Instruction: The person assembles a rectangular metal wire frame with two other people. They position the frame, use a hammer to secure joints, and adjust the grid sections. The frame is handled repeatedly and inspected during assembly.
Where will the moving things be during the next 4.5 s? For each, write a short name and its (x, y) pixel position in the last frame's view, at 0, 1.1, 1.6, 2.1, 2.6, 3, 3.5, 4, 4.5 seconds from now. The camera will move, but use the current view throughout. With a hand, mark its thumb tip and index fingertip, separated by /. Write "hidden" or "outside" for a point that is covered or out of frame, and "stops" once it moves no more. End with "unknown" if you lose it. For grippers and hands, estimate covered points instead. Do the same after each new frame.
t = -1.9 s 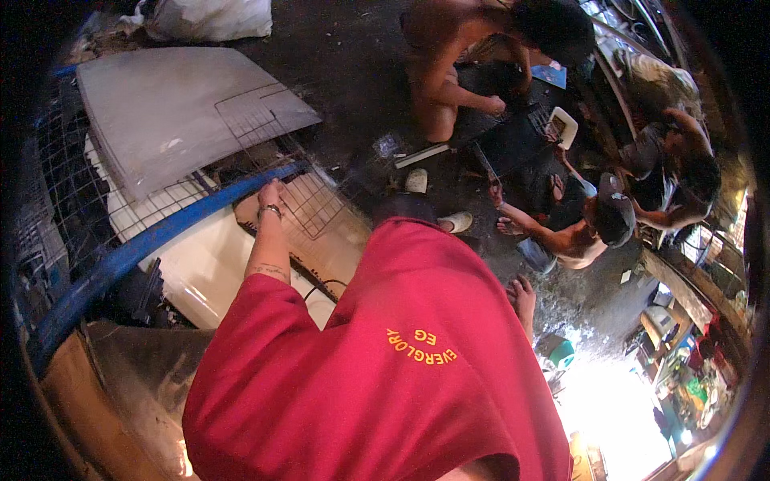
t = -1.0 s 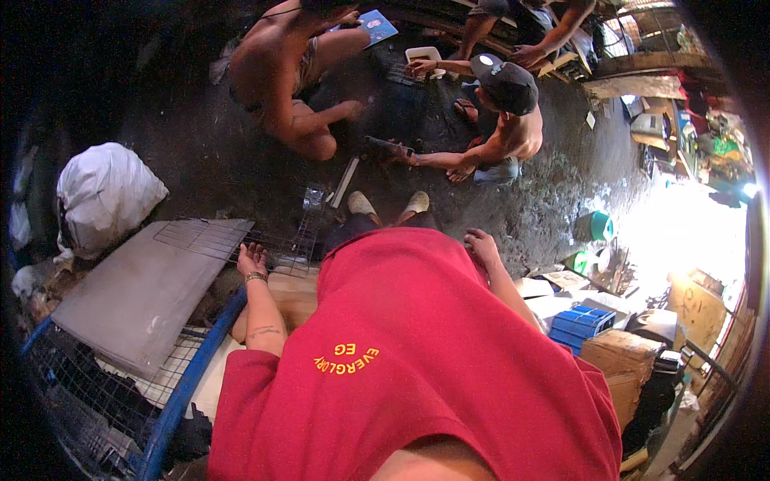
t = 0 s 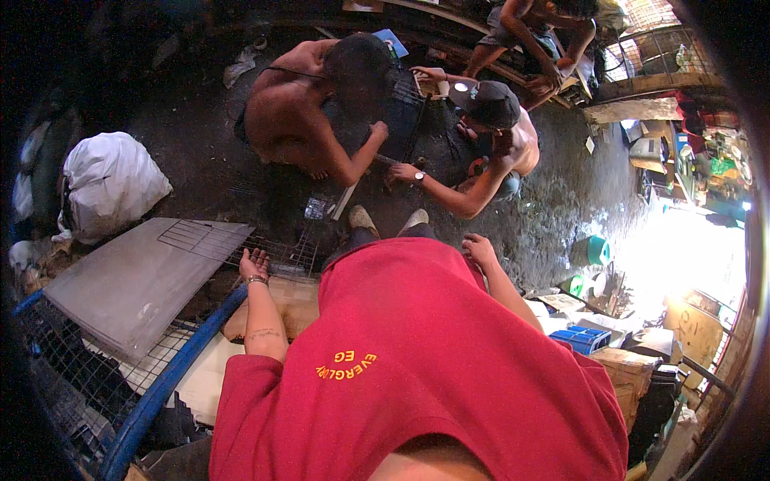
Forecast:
bent wire grid panel: (244, 248) (242, 243) (242, 242) (241, 238) (239, 238) (236, 227) (234, 232) (283, 284) (332, 268)
left hand: (244, 247)/(254, 248) (246, 243)/(251, 241) (246, 240)/(250, 239) (246, 236)/(250, 235) (245, 236)/(251, 233) (235, 225)/(243, 230) (231, 232)/(236, 238) (260, 295)/(262, 295) (307, 327)/(295, 318)
right hand: (464, 244)/(464, 236) (455, 241)/(455, 235) (455, 241)/(456, 235) (455, 240)/(454, 234) (454, 240)/(454, 233) (456, 237)/(457, 231) (451, 235)/(451, 229) (492, 238)/(490, 234) (477, 213)/(475, 207)

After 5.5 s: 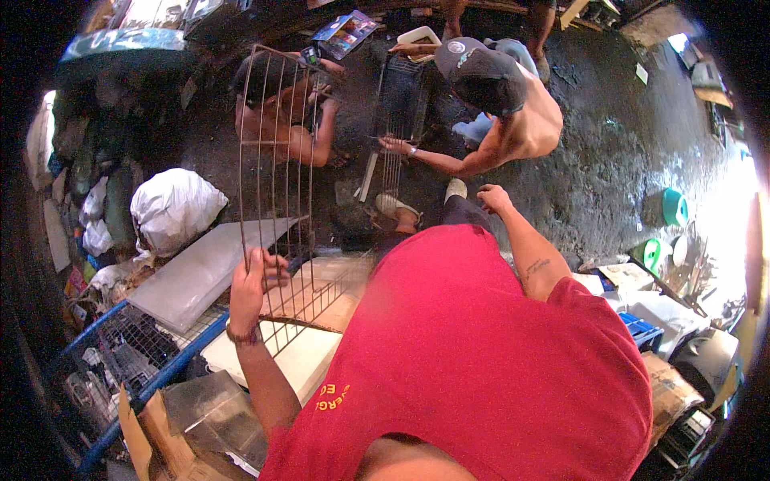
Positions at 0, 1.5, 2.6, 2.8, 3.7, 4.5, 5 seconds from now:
bent wire grid panel: (283, 198) (334, 134) (380, 103) (385, 102) (341, 111) stops
left hand: (256, 248)/(270, 262) (280, 140)/(294, 150) (347, 114)/(337, 109) (347, 119)/(337, 113) (337, 206)/(336, 205) (312, 191)/(311, 188) (327, 194)/(327, 193)
right hand: (479, 195)/(479, 189) (487, 201)/(488, 197) (512, 222)/(513, 216) (523, 244)/(524, 240) (428, 214)/(434, 206) (422, 159)/(431, 148) (446, 252)/(456, 244)

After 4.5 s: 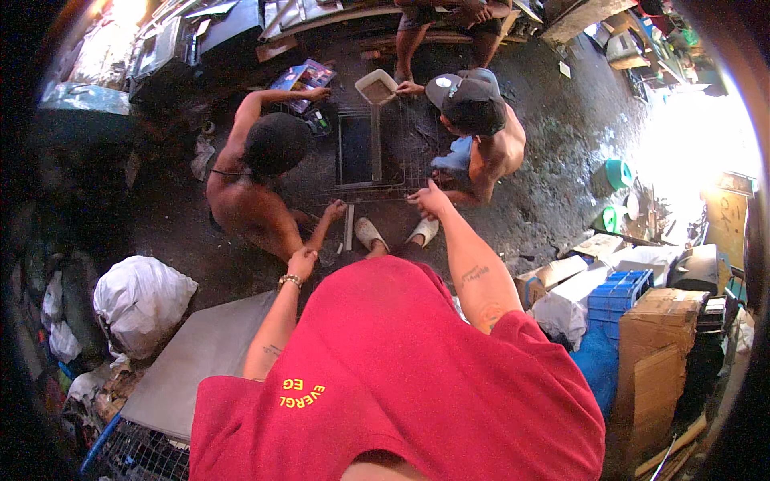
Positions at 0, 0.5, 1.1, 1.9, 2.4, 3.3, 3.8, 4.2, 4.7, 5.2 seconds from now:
left hand: (316, 253)/(311, 252) (330, 254)/(328, 253) (337, 253)/(335, 252) (392, 281)/(387, 281) (389, 277)/(383, 278) (385, 276)/(379, 277) (384, 285)/(378, 286) (378, 284)/(371, 283) (342, 263)/(338, 260) (301, 225)/(303, 221)
right hand: (415, 199)/(418, 187) (457, 280)/(461, 270) (446, 226)/(446, 215) (478, 221)/(474, 212) (474, 208)/(468, 199) (476, 220)/(471, 213) (470, 222)/(464, 214) (471, 232)/(467, 224) (465, 233)/(465, 225) (401, 266)/(405, 259)

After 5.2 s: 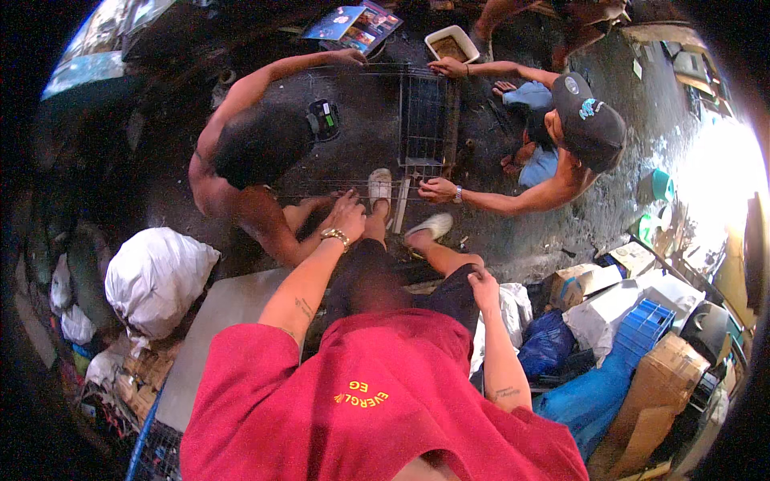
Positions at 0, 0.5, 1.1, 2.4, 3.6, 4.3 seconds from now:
bent wire grid panel: (379, 130) (391, 124) (390, 136) (384, 138) (397, 91) (515, 113)
black rectangular frame with wire ends: (428, 118) (428, 118) (428, 118) (425, 118) (422, 132) (428, 131)
left hand: (362, 215)/(362, 209) (366, 183)/(366, 176) (395, 176)/(395, 159) (393, 148)/(397, 136) (388, 157)/(386, 143) (403, 133)/(403, 129)
right hand: (473, 276)/(477, 266) (446, 259)/(450, 253) (443, 190)/(447, 184) (443, 169)/(449, 157) (446, 160)/(449, 149) (480, 152)/(489, 143)

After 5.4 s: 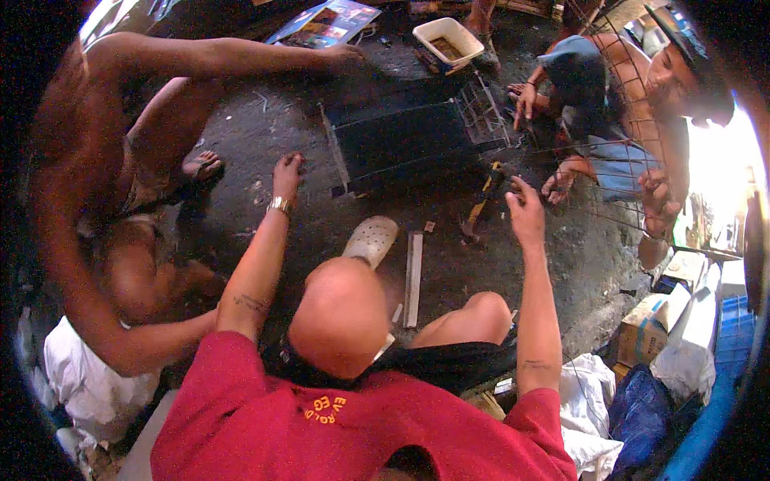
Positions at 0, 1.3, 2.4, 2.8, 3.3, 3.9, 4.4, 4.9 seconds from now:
black rectangular frame with wire ends: (411, 135) (411, 135) (404, 136) (402, 136) (394, 138) (400, 141) stops
yellow and black claw hammer: (484, 201) (484, 201) (369, 197) (381, 189) (448, 222) (457, 267) stops
left hand: (300, 154)/(299, 151) (318, 118)/(306, 112) (341, 112)/(334, 111) (342, 114)/(336, 117) (315, 132)/(309, 112) (331, 110)/(324, 127) (326, 117)/(325, 131) (301, 126)/(322, 133)
right hand: (510, 195)/(516, 179) (483, 216)/(477, 209) (374, 202)/(344, 183) (381, 196)/(350, 180) (451, 236)/(453, 210) (499, 116)/(502, 119) (494, 124)/(483, 124) (495, 127)/(486, 132)

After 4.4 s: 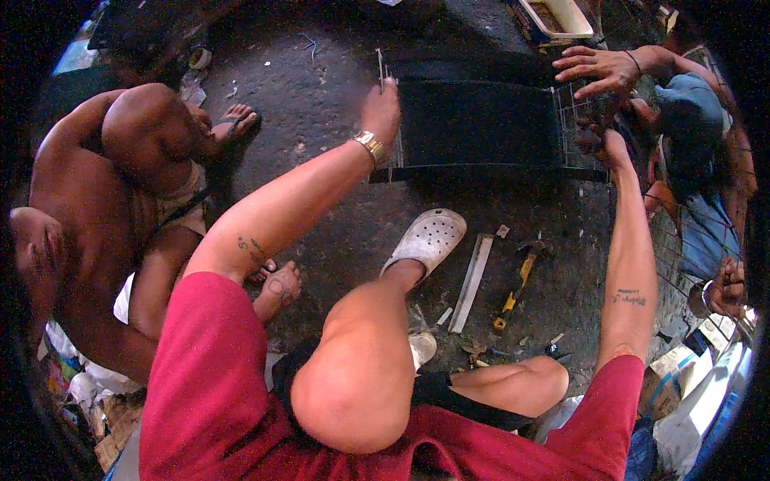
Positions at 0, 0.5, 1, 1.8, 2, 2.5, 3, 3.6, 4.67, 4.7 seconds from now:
black rectangular frame with wire ends: (484, 125) (483, 125) (486, 126) (496, 127) (494, 127) (502, 117) stops
yellow and black claw hammer: (519, 286) (519, 286) (519, 286) (519, 286) (519, 286) (519, 286) (524, 274) (602, 258) stops
left hand: (396, 79)/(392, 94) (360, 87)/(388, 98) (368, 83)/(397, 95) (384, 113)/(378, 89) (523, 179)/(548, 151) (576, 165)/(609, 156) (575, 165)/(608, 158) stops
right hand: (596, 126)/(582, 121) (594, 128)/(583, 130) (594, 127)/(582, 131) (590, 193)/(601, 182) (582, 180)/(604, 171) (569, 193)/(582, 191) (509, 274)/(524, 270) (604, 229)/(598, 226) stops

